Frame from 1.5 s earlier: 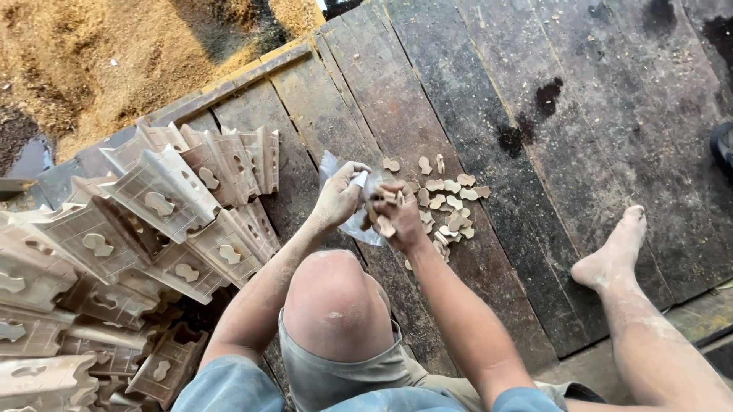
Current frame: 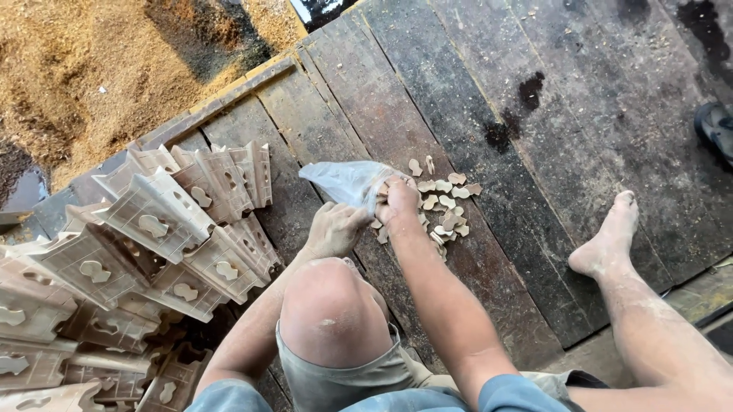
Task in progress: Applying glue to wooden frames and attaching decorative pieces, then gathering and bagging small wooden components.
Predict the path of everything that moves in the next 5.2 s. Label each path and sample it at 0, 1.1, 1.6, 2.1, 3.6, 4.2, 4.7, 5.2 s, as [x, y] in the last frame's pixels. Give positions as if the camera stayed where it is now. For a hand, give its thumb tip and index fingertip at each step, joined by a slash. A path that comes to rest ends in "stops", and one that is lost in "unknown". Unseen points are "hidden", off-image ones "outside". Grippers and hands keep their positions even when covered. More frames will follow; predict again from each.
clear plastic bag: [349, 183] [355, 188] [355, 191] [357, 192] [333, 196] stops
bunch of small wooden cutouts: [442, 206] [442, 206] [414, 210] [415, 213] [423, 205] [418, 197] [418, 197] [419, 231]
left hand: [369, 216]/[363, 222] [337, 193]/[338, 183] [340, 194]/[344, 187] [345, 194]/[347, 178] [331, 201]/[323, 176] [342, 209]/[341, 196] [330, 206]/[327, 188] [329, 203]/[327, 183]
right hand: [387, 179]/[395, 172] [395, 228]/[419, 187] [422, 239]/[427, 227] [430, 225]/[433, 218] [385, 212]/[385, 195] [349, 202]/[346, 198] [363, 169]/[370, 157] [435, 192]/[440, 193]

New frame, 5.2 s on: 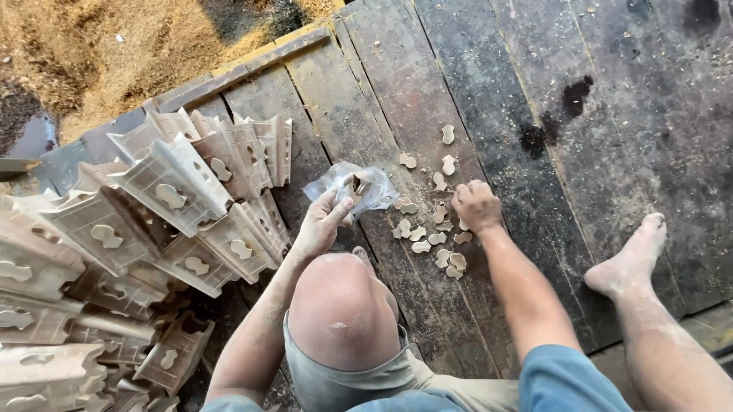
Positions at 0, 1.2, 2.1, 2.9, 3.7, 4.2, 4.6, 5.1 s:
clear plastic bag: [355, 189] [354, 195] [339, 186] [416, 199] [397, 186] [410, 185] [412, 185] [391, 194]
bunch of small wooden cutouts: [438, 231] [453, 231] [453, 231] [460, 232] [420, 186] hidden hidden hidden
left hand: [351, 200]/[349, 178] [323, 193]/[319, 170] [348, 205]/[348, 183] [413, 199]/[415, 175] [411, 205]/[413, 183] [391, 185]/[394, 158] [395, 182]/[396, 156] [391, 187]/[393, 163]
right hand: [456, 191]/[461, 192] [375, 228]/[383, 195] [357, 162]/[348, 173] [449, 236]/[451, 224] [412, 170]/[417, 173] [439, 195]/[472, 164] [449, 204]/[455, 205] [408, 171]/[408, 176]

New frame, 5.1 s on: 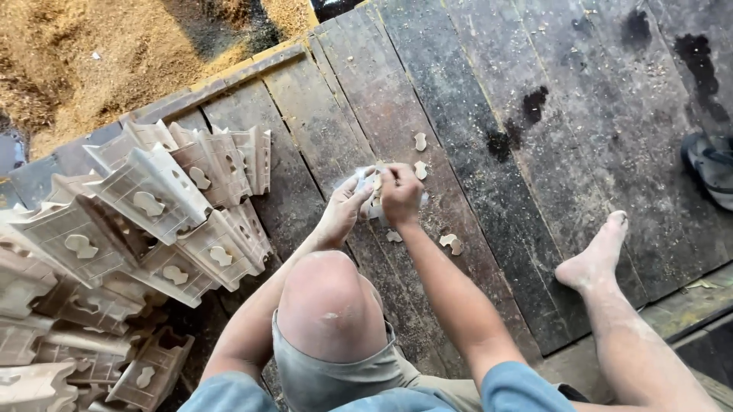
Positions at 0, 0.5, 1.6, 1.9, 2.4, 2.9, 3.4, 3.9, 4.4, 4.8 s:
clear plastic bag: [372, 192] [381, 178] [382, 185] [370, 188] [375, 186] [378, 183] [374, 179] [380, 180] [382, 176] [375, 172]
left hand: [372, 185]/[374, 162] [354, 173]/[356, 153] [350, 183]/[352, 168] [331, 182]/[333, 167] [345, 185]/[346, 167] [360, 189]/[359, 164] [348, 182]/[346, 158] [351, 182]/[350, 159] [365, 185]/[363, 161] [372, 183]/[369, 156]
right hand: [388, 171]/[388, 176] [423, 250]/[435, 227] [400, 234]/[403, 221] [410, 189]/[417, 192] [419, 182]/[417, 179] [411, 172]/[416, 172] [406, 160]/[404, 156] [425, 182]/[436, 180] [424, 144]/[421, 143] [368, 178]/[376, 161]

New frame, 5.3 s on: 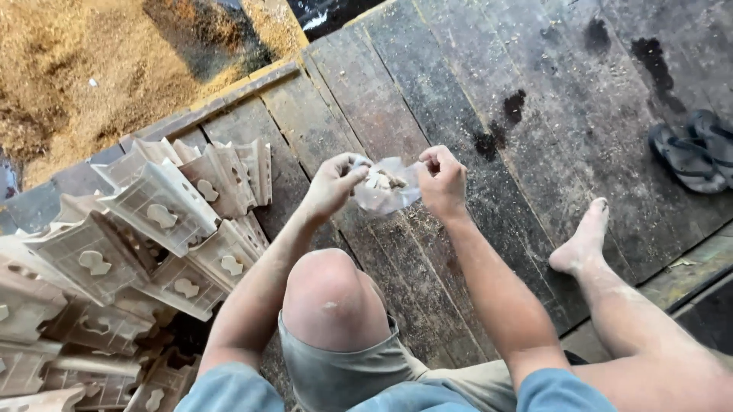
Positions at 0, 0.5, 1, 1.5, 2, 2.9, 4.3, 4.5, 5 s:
clear plastic bag: [385, 185] [387, 140] [351, 228] [337, 239] [330, 231] [341, 217] [468, 198] [519, 138] outside
left hand: [367, 169]/[370, 165] [417, 91]/[408, 100] [356, 216]/[350, 224] [352, 213]/[346, 213] [356, 187]/[347, 198] [362, 184]/[357, 195] [481, 151]/[478, 158] [516, 134]/[501, 139] outside
right hand: [423, 165]/[421, 166] [391, 177]/[384, 172] [376, 190]/[381, 179] [355, 212]/[364, 206] [345, 224]/[340, 223] [328, 250]/[329, 244] [478, 126]/[477, 103] [529, 120]/[538, 80] outside

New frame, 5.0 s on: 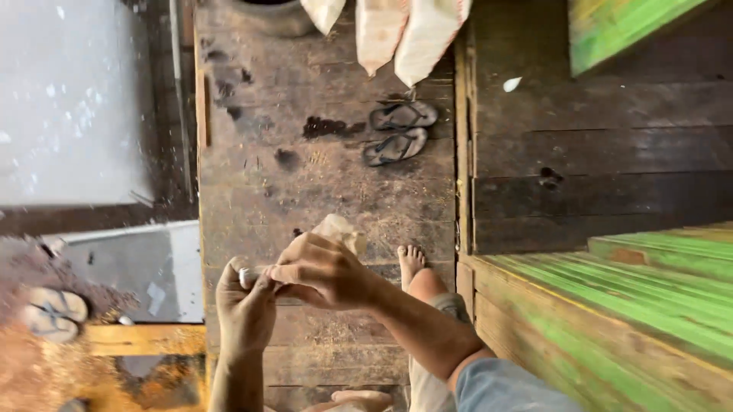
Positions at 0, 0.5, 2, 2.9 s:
clear plastic bag: [337, 237] [361, 366] [621, 97] hidden
left hand: [266, 279]/[248, 287] outside [459, 251]/[449, 238] outside
right hand: [276, 292]/[273, 280] outside [646, 131]/[642, 134] [499, 208]/[489, 201]

